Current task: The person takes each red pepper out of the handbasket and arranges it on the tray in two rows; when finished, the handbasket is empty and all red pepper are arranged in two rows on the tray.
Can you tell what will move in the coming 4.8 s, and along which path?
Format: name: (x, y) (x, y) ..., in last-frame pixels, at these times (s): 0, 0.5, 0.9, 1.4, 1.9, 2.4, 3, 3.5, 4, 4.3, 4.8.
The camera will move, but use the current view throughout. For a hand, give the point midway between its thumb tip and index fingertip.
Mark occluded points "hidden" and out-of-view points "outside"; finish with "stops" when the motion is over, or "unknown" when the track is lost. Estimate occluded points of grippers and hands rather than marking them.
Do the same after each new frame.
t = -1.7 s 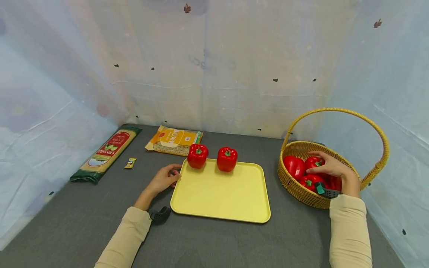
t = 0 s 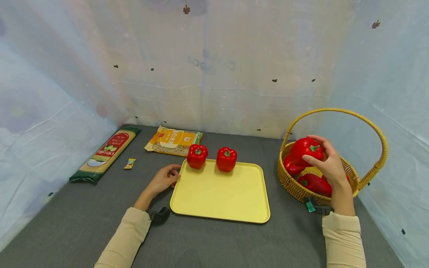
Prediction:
red bell pepper: (306, 153) (279, 153) (267, 155) (258, 160) stops
right hand: (305, 147) (275, 148) (262, 150) (252, 156) (250, 159) (251, 159) (251, 160) (252, 159) (252, 157) (251, 155) (268, 148)

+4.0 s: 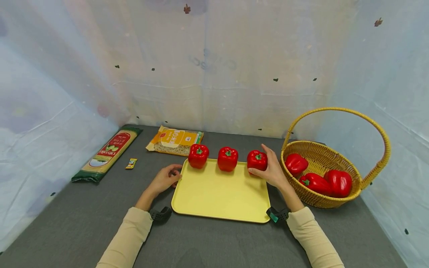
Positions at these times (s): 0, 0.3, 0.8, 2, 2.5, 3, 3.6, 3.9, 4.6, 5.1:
right hand: (253, 157) (253, 155) (269, 147) (300, 148) (302, 149) (301, 152) (302, 156) (301, 159) (299, 162) (298, 163)

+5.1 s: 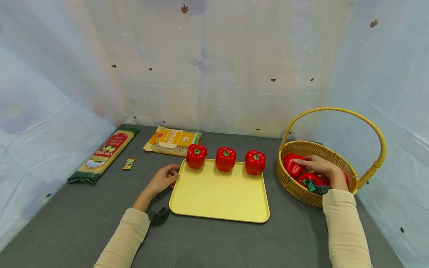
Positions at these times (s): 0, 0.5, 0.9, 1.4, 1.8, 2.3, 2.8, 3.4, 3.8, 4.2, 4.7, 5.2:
red bell pepper: (294, 165) (299, 158) (305, 153) (295, 151) (275, 149) (247, 145) (220, 148) (200, 163) (194, 172) (192, 176) stops
right hand: (296, 163) (300, 155) (307, 150) (296, 147) (276, 145) (246, 143) (218, 147) (198, 163) (192, 171) (190, 175) (192, 178) (190, 176)

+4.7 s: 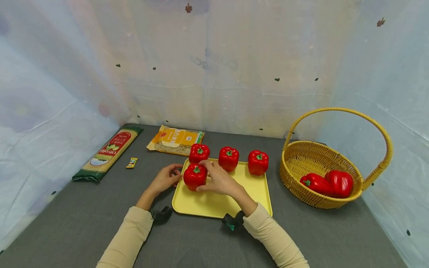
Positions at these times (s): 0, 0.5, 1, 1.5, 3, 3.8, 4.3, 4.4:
right hand: (195, 178) (193, 175) (191, 175) (191, 175) (233, 158) (281, 151) (296, 148) (298, 149)

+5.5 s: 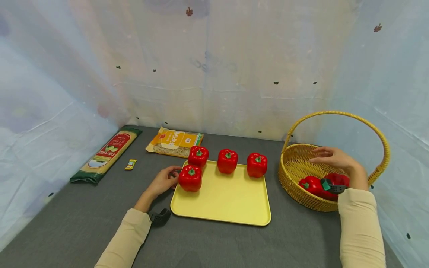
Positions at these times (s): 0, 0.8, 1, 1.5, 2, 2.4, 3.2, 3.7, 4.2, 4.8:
red bell pepper: (337, 185) (337, 185) (337, 185) (336, 184) (336, 186) (334, 185) (328, 164) (316, 155) (290, 157) (267, 161)
right hand: (311, 156) (319, 164) (320, 166) (321, 168) (320, 173) (321, 175) (322, 157) (310, 148) (284, 151) (261, 156)

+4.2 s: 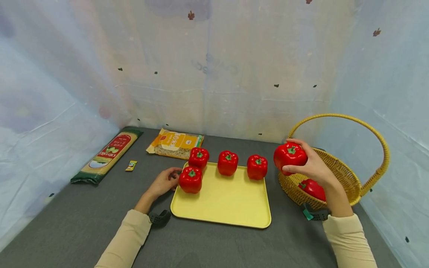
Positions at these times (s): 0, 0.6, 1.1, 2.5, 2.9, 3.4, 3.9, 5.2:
red bell pepper: (290, 159) (268, 162) (248, 175) (239, 185) (238, 185) (231, 184) (228, 183) (227, 183)
right hand: (285, 153) (261, 158) (243, 172) (236, 183) (237, 184) (230, 183) (227, 182) (232, 179)

